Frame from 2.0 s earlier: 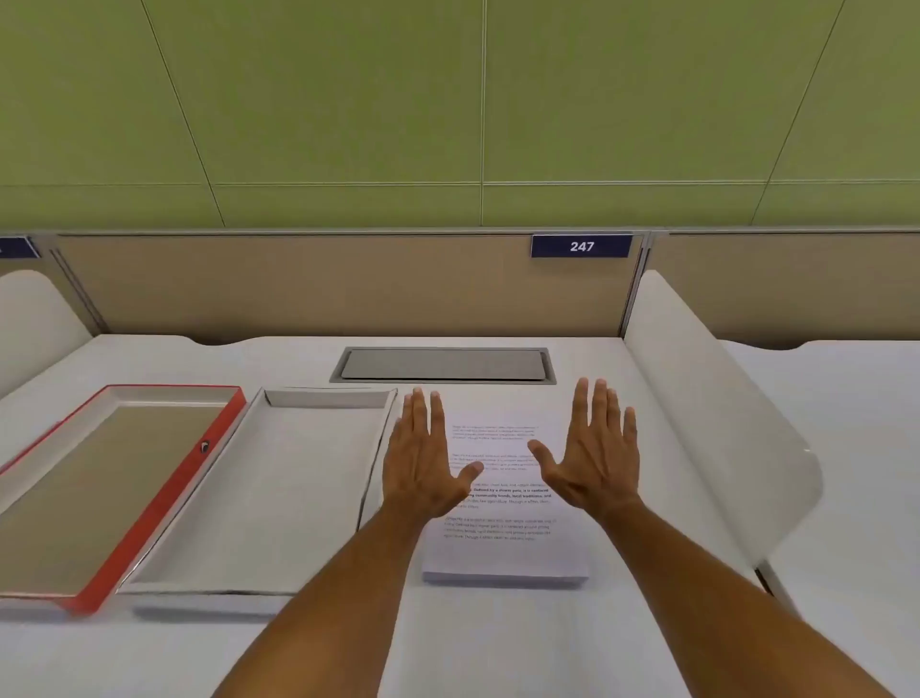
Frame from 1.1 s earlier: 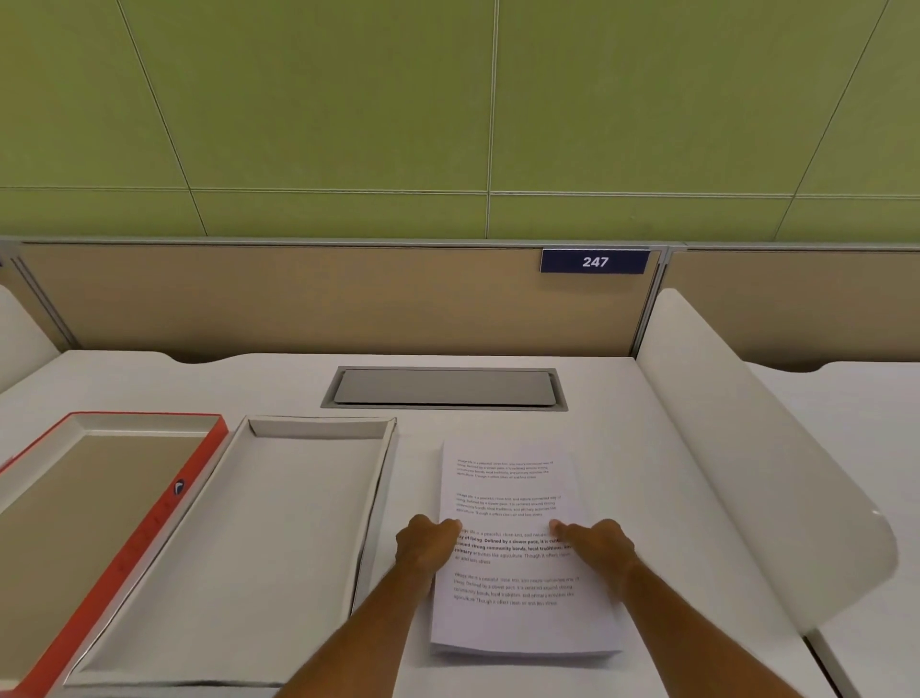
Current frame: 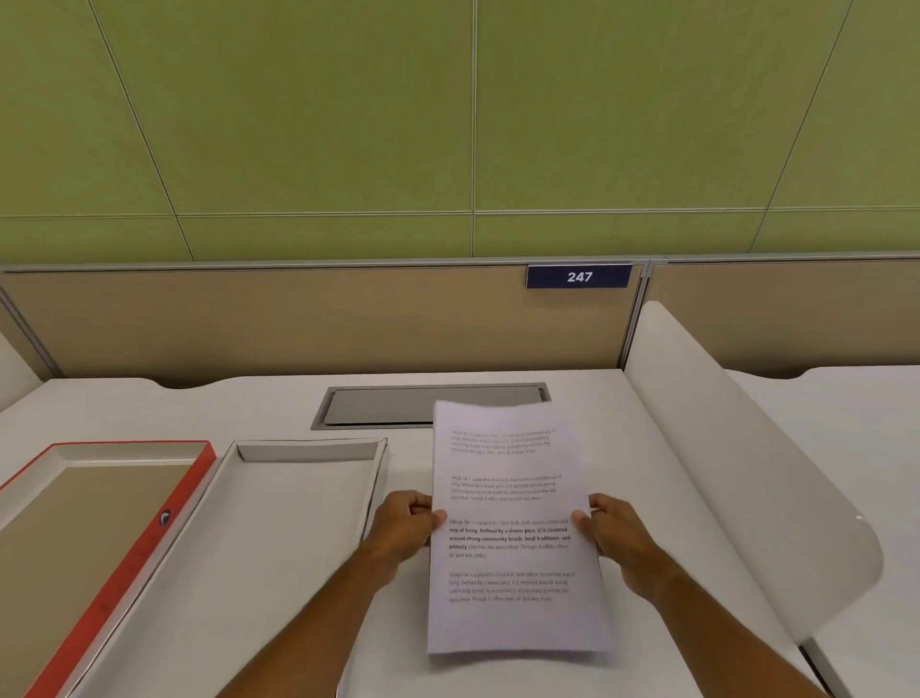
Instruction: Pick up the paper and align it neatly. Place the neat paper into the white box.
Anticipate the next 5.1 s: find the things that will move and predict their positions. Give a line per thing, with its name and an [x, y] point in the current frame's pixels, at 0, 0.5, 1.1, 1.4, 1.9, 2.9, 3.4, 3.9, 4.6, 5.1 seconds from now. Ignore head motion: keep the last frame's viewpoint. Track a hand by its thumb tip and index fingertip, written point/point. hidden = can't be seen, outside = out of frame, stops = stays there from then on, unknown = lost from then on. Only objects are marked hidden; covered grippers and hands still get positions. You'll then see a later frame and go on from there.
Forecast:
stack of printed paper: [512, 528] [511, 479] [517, 488] [520, 488] [515, 484] [443, 478] [286, 528] [263, 558] [262, 563] [257, 565]
left hand: [440, 516]/[439, 514] [433, 494]/[431, 486] [433, 370]/[440, 406] [431, 373]/[439, 415] [439, 459]/[433, 442] [349, 465]/[344, 454] [218, 507]/[190, 495] [215, 528]/[196, 521] [211, 495]/[219, 518] [215, 518]/[209, 522]
right hand: [577, 517]/[568, 518] [580, 494]/[574, 477] [599, 370]/[575, 412] [600, 377]/[579, 411] [575, 462]/[576, 436] [508, 456]/[503, 454] [358, 492]/[364, 496] [327, 523]/[335, 522] [312, 542]/[317, 544] [291, 552]/[314, 549]

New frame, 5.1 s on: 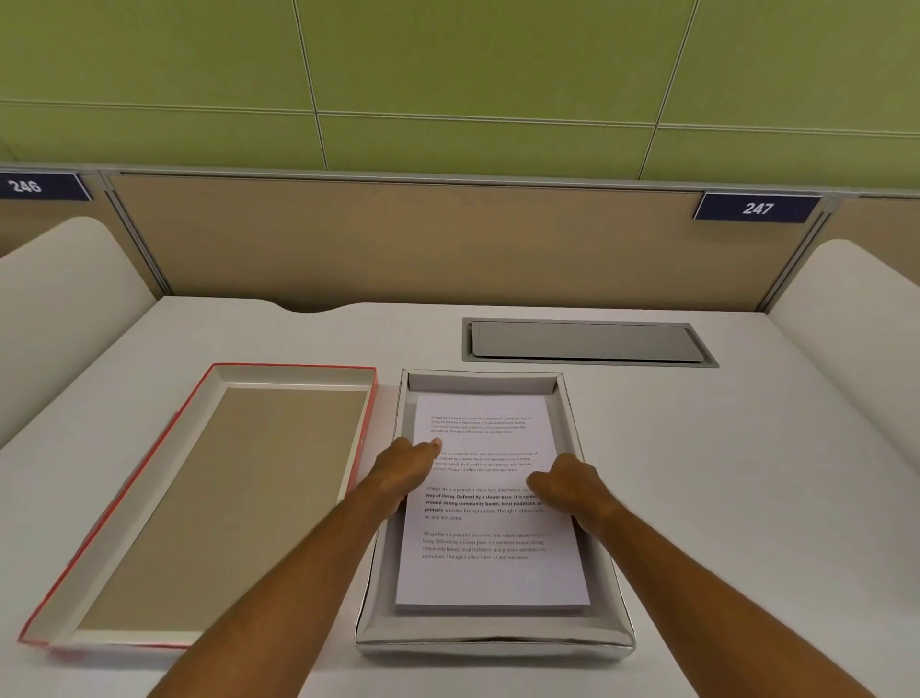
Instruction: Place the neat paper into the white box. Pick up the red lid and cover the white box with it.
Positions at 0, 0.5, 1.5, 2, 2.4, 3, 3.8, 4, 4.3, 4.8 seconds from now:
red box lid: [241, 489] [241, 489] [241, 489] [241, 489] [241, 489] [241, 489] [240, 473] [259, 430] [296, 381] [428, 426]
left hand: [444, 447]/[420, 450] [444, 604]/[434, 484] [384, 451]/[416, 516] [399, 452]/[427, 499] [470, 497]/[408, 446] [392, 523]/[342, 453] [287, 457]/[291, 459] [210, 370]/[204, 371] [70, 316]/[103, 330] [264, 418]/[283, 426]
right hand: [529, 483]/[541, 481] [540, 609]/[540, 500] [550, 483]/[536, 507] [543, 482]/[530, 509] [495, 509]/[530, 445] [417, 535]/[461, 436] [372, 486]/[423, 422] [356, 452]/[391, 419] [385, 439]/[359, 444] [535, 442]/[520, 445]

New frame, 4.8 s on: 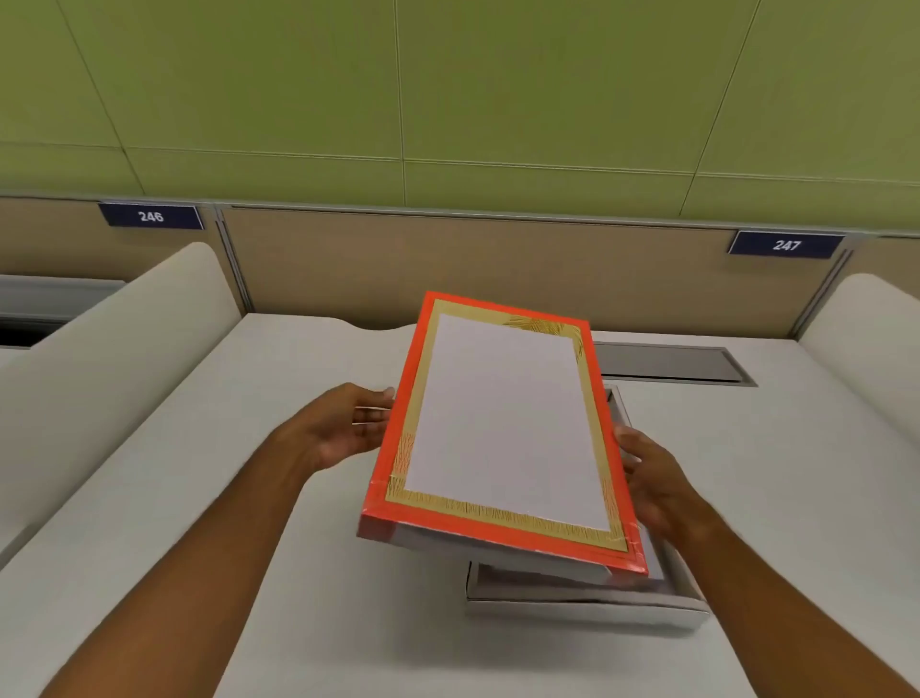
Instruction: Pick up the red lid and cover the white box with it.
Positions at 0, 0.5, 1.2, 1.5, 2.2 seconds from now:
red box lid: [506, 425] [568, 477] [561, 486] stops
left hand: [398, 400]/[408, 409] [483, 470]/[469, 478] [477, 466]/[467, 475] [476, 461]/[467, 464] [483, 454]/[465, 457]
right hand: [616, 430]/[598, 436] [675, 470]/[662, 472] [661, 466]/[656, 474] [655, 469]/[656, 472] [653, 455]/[660, 467]

